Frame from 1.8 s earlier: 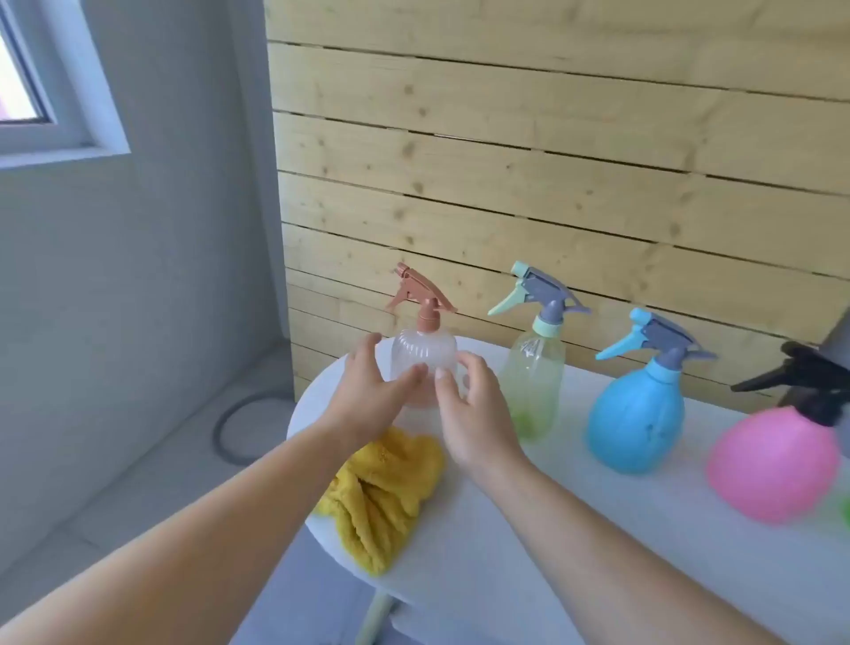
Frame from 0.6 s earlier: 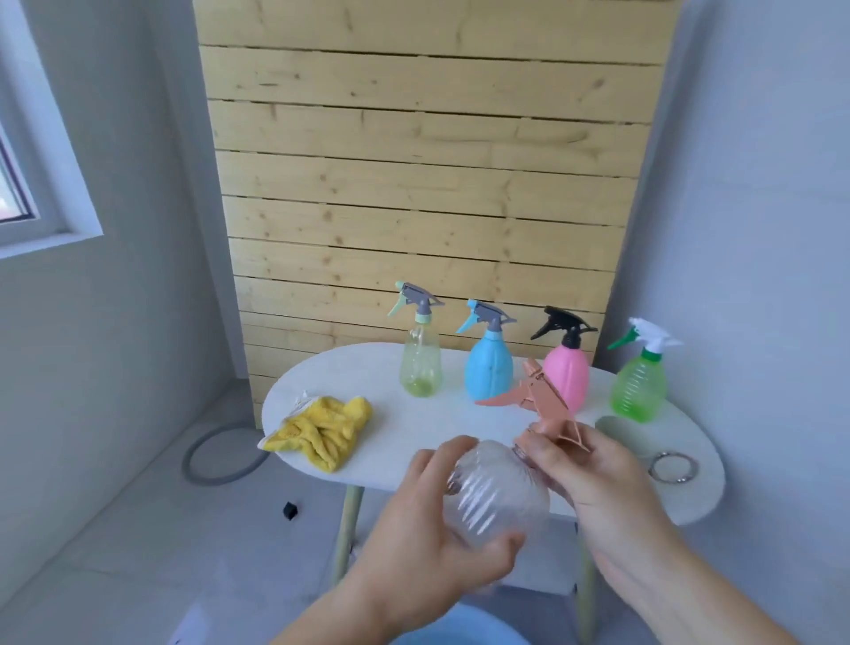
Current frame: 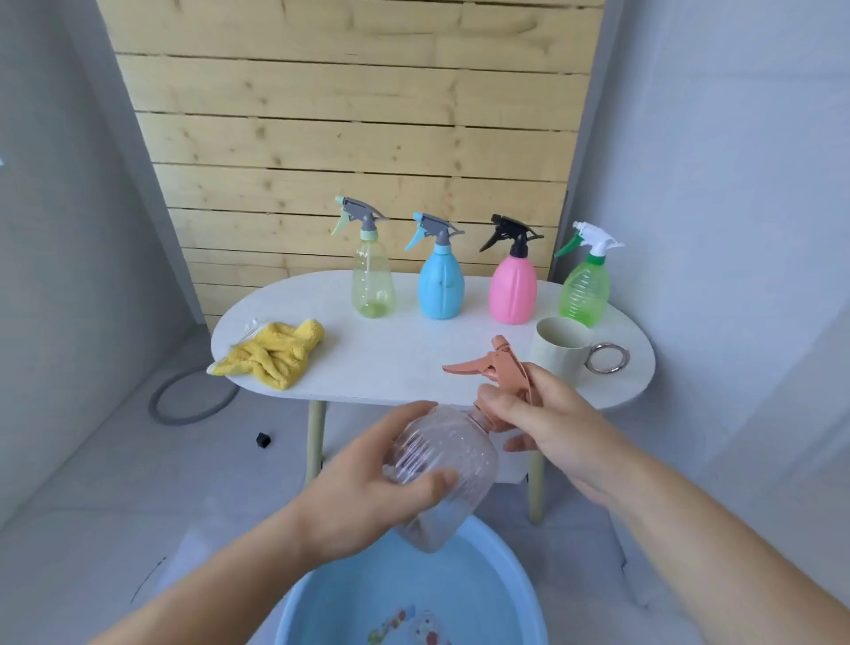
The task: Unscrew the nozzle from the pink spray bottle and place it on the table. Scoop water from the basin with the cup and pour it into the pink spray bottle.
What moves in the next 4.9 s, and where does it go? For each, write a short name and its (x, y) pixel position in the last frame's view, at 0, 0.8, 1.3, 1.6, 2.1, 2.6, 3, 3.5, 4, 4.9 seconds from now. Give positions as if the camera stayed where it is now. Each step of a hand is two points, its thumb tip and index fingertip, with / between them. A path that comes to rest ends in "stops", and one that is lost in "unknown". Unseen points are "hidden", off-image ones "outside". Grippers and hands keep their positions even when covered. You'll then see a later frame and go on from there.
clear pink ribbed bottle: (442, 475) (392, 436) (402, 448) (403, 445) (422, 442) (458, 453) (435, 479) (391, 566) (392, 638) outside
salmon-pink spray nozzle with tube: (503, 375) (598, 292) (489, 340) (475, 350) (467, 353) stops
cream cup with gold ring handle: (560, 350) (560, 350) (560, 350) (560, 350) (560, 350) (561, 353) (534, 386) (458, 524) (438, 574) (432, 571)
left hand: (454, 480)/(436, 409) (396, 422)/(384, 387) (410, 441)/(387, 395) (409, 441)/(391, 401) (430, 439)/(410, 399) (465, 450)/(449, 413) (439, 482)/(421, 430) (413, 582)/(394, 536) outside/(378, 592) outside/(365, 608)
right hand: (481, 395)/(476, 385) (560, 313)/(572, 287) (466, 335)/(504, 319) (453, 351)/(466, 346) (491, 321)/(496, 323) (605, 356)/(602, 348) (590, 384)/(586, 399) (487, 519)/(491, 547) (459, 578)/(481, 605) (454, 591)/(472, 612)

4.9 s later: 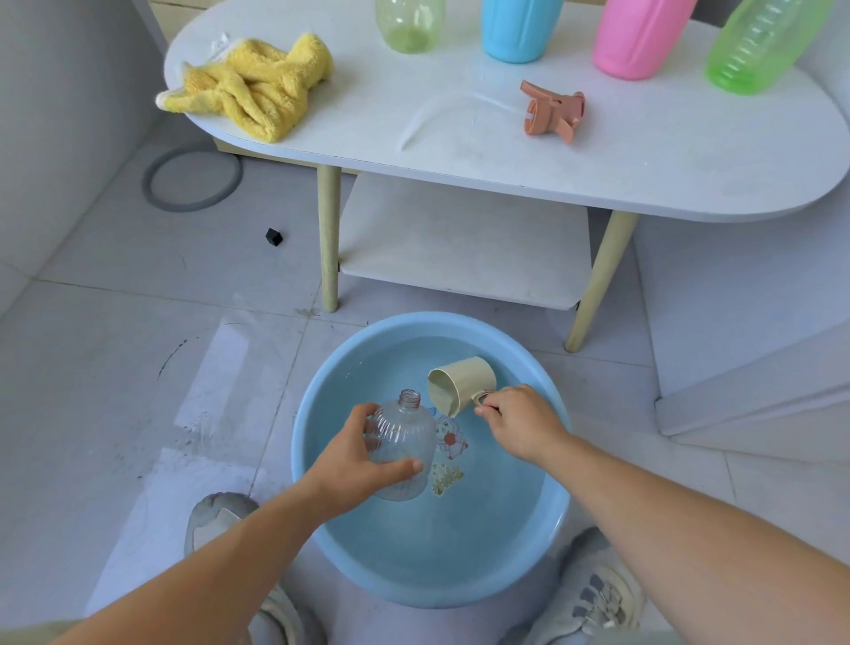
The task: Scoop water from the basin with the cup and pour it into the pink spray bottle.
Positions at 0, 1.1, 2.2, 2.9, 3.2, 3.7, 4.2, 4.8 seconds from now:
clear pink ribbed bottle: (401, 448) (398, 408) (400, 401) stops
cream cup with gold ring handle: (461, 386) (432, 355) (434, 339) (434, 337) (436, 333) stops
left hand: (417, 464)/(386, 410) (420, 445)/(382, 375) (424, 438)/(382, 367) stops
right hand: (482, 406)/(501, 427) (500, 356)/(503, 394) (499, 347)/(497, 366) stops

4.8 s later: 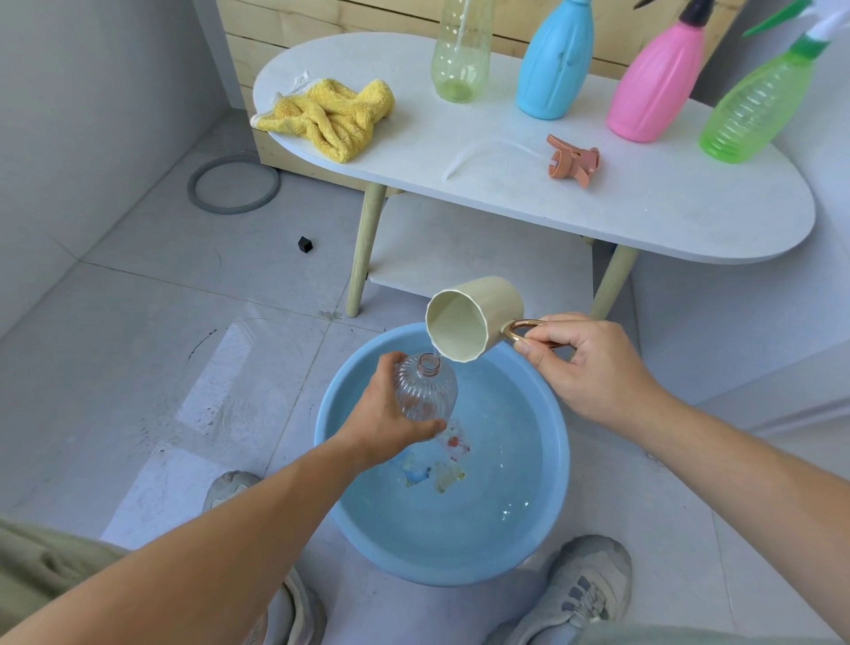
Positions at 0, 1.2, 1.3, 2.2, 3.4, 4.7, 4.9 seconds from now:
clear pink ribbed bottle: (426, 391) (429, 391) (428, 391) (429, 390) (432, 390) (414, 410) (412, 416)
cream cup with gold ring handle: (473, 318) (470, 315) (469, 315) (469, 314) (467, 308) (471, 377) (473, 383)
left hand: (444, 423)/(411, 360) (444, 423)/(413, 361) (446, 422)/(413, 360) (449, 423)/(414, 358) (450, 422)/(417, 357) (425, 442)/(408, 385) (423, 448)/(407, 393)
right hand: (520, 344)/(517, 356) (517, 346)/(523, 362) (516, 345)/(525, 363) (518, 345)/(530, 363) (521, 343)/(526, 362) (491, 387)/(507, 411) (487, 397)/(506, 422)

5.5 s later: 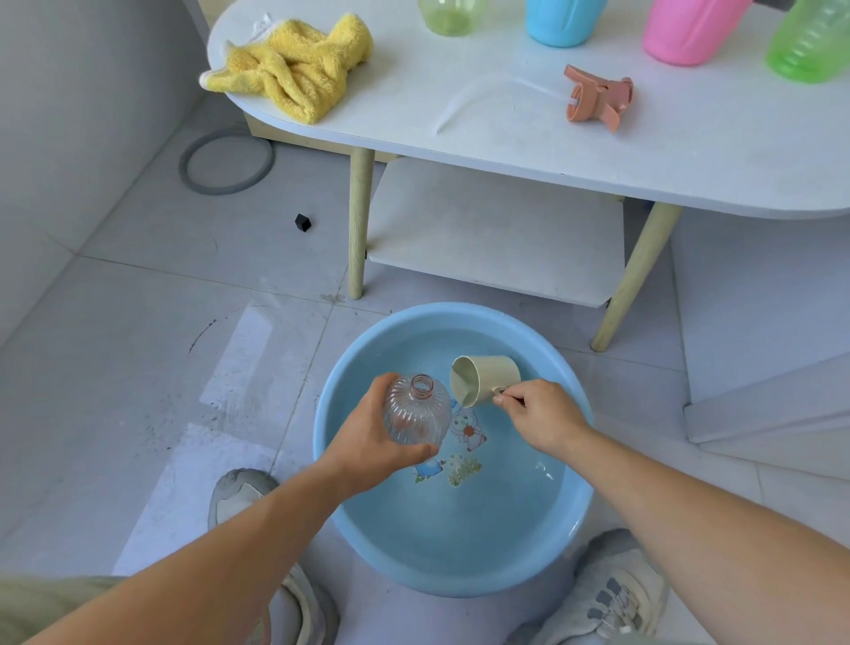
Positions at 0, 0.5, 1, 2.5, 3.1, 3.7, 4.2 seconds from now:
clear pink ribbed bottle: (417, 414) (409, 409) (426, 403) stops
cream cup with gold ring handle: (483, 380) (476, 358) (478, 331) (477, 319) (476, 313) (476, 307) (472, 305)
left hand: (435, 449)/(409, 382) (428, 445)/(398, 377) (447, 441)/(417, 370) (449, 431)/(414, 355) (450, 431)/(412, 354) (451, 433)/(412, 353) (451, 434)/(416, 361)
right hand: (499, 396)/(521, 422) (509, 364)/(506, 384) (539, 343)/(533, 365) (532, 348)/(527, 359) (533, 347)/(542, 366) stops

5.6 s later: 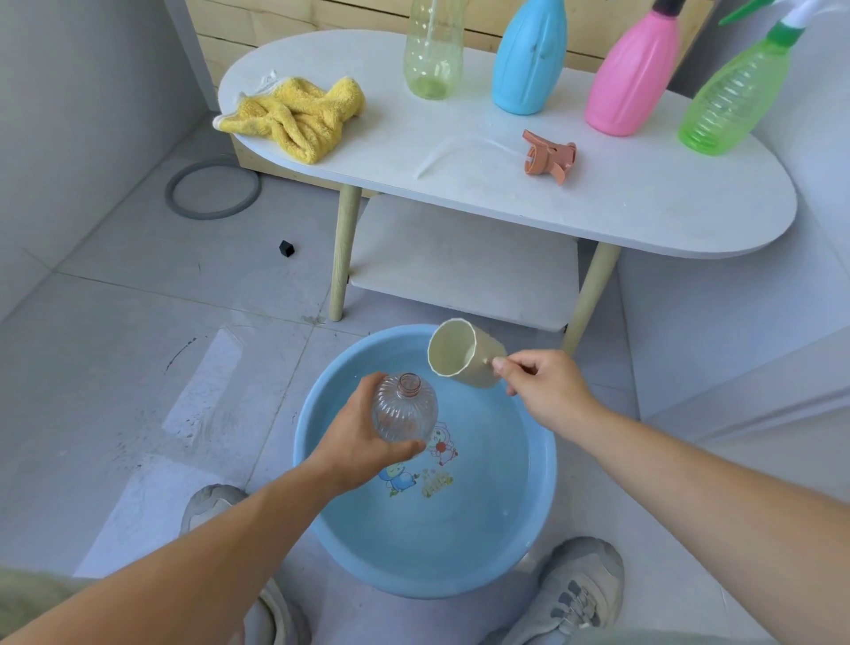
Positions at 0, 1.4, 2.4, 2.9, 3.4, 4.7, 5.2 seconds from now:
cream cup with gold ring handle: (465, 352) (460, 396) (462, 343) (450, 342) (455, 336) (451, 326) (448, 323)
right hand: (496, 359)/(499, 380) (474, 409)/(500, 425) (506, 349)/(505, 366) (498, 353)/(495, 368) (501, 352)/(501, 368) (499, 349)/(524, 373) (498, 352)/(508, 370)

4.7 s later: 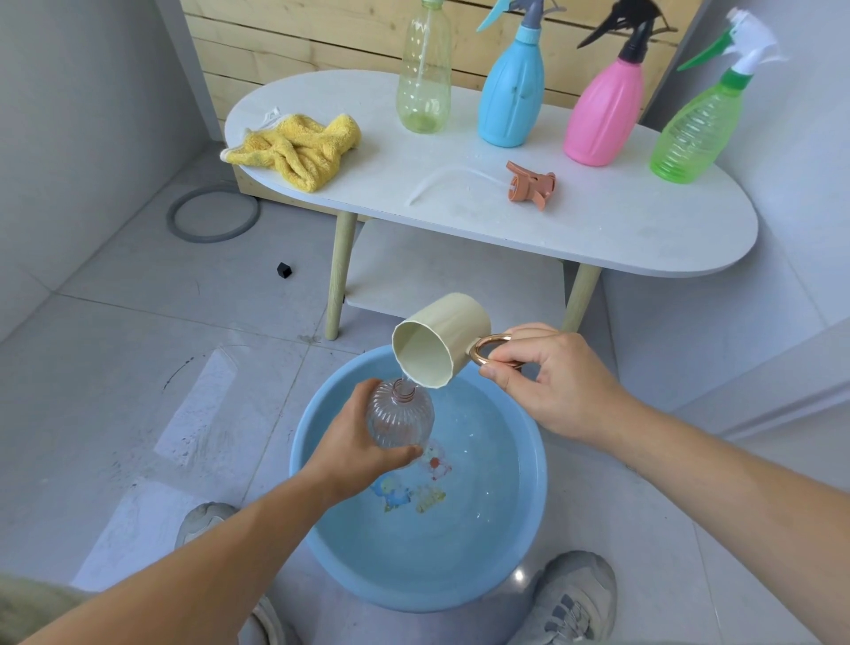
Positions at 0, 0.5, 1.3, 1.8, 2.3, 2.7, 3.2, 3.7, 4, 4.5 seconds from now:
clear pink ribbed bottle: (400, 416) (401, 417) (402, 417) (402, 417) (399, 421) (393, 429) (394, 432) (387, 427) (388, 422) (402, 416)
cream cup with gold ring handle: (441, 340) (438, 338) (433, 336) (425, 337) (459, 355) (453, 411) (453, 411) (445, 404) (446, 374) (450, 346)
left hand: (422, 451)/(389, 384) (422, 451)/(391, 385) (420, 452)/(391, 385) (421, 451)/(393, 388) (417, 455)/(384, 386) (409, 465)/(388, 408) (408, 467)/(391, 411) (405, 460)/(381, 401) (407, 455)/(375, 390) (422, 449)/(391, 383)
right hand: (485, 361)/(509, 384) (485, 364)/(495, 382) (480, 368)/(489, 384) (476, 374)/(492, 385) (490, 367)/(492, 386) (469, 416)/(493, 441) (465, 426)/(487, 446) (468, 410)/(475, 431) (479, 380)/(481, 404) (500, 356)/(496, 373)

